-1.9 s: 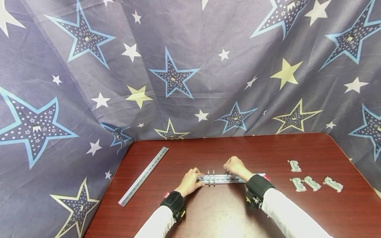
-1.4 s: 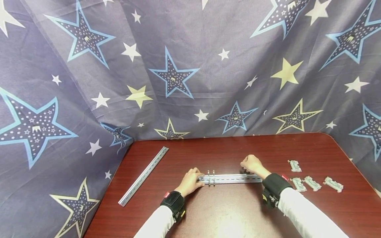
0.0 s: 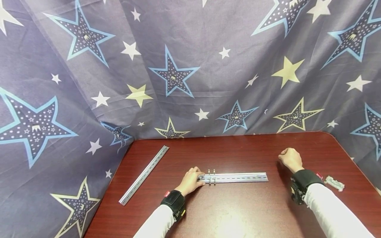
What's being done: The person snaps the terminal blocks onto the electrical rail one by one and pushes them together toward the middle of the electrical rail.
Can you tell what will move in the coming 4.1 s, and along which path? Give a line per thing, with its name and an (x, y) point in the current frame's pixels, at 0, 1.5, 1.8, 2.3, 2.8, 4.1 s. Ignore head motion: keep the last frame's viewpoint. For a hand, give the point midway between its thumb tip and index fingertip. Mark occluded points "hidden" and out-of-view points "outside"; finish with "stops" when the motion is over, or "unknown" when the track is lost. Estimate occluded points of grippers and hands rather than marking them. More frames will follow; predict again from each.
gray terminal block: hidden (294, 163) (294, 163) (293, 162) (292, 161) (285, 162)
right hand: (273, 156) (287, 163) (288, 164) (286, 163) (283, 161) (277, 161)

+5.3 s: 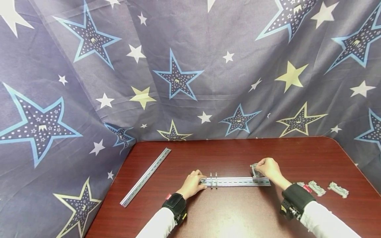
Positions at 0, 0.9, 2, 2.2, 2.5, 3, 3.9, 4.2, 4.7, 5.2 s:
gray terminal block: (255, 171) (238, 174) (226, 180) (225, 181) stops
right hand: (250, 168) (234, 172) (221, 177) (220, 178) (220, 179) (219, 178) (217, 176) stops

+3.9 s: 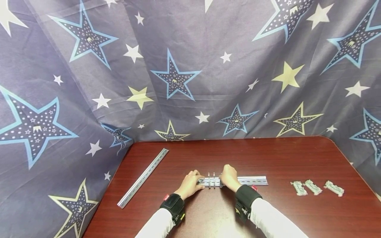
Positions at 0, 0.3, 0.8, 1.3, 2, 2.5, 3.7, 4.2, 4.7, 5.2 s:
right hand: (215, 176) (215, 174) (214, 173) (213, 173) (222, 173) (234, 173) (244, 179) (245, 181) stops

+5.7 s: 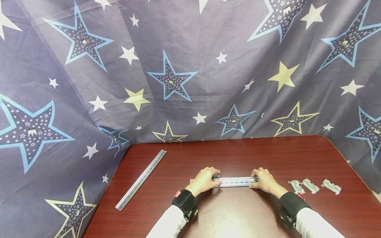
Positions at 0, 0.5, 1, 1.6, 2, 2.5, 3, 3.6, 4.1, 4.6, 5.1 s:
gray terminal block: (218, 181) (219, 181) (220, 181) (226, 181) (229, 181) stops
left hand: (213, 176) (213, 178) (215, 179) (219, 179) (223, 178) (225, 178) (226, 178) (221, 176) (212, 175) (207, 178) (206, 179)

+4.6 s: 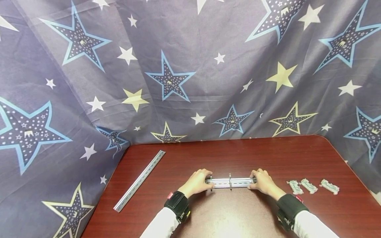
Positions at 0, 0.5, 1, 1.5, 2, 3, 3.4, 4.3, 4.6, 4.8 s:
gray terminal block: (211, 182) (211, 181) (212, 181) (212, 181) (217, 181) (224, 181) (227, 181) stops
left hand: (206, 179) (205, 179) (205, 180) (206, 181) (211, 181) (219, 180) (221, 180) (224, 179) (224, 178) (222, 177)

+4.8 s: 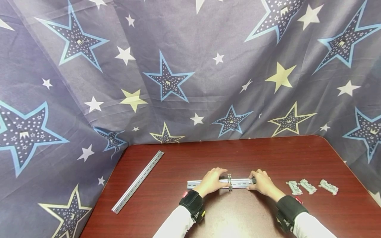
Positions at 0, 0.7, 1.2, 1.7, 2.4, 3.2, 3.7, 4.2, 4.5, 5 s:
gray terminal block: (206, 180) (206, 180) (206, 180) (205, 182) (206, 182) (218, 182) (223, 182) (226, 182) stops
left hand: (221, 177) (208, 178) (204, 178) (201, 180) (200, 181) (212, 181) (217, 180) (220, 181) stops

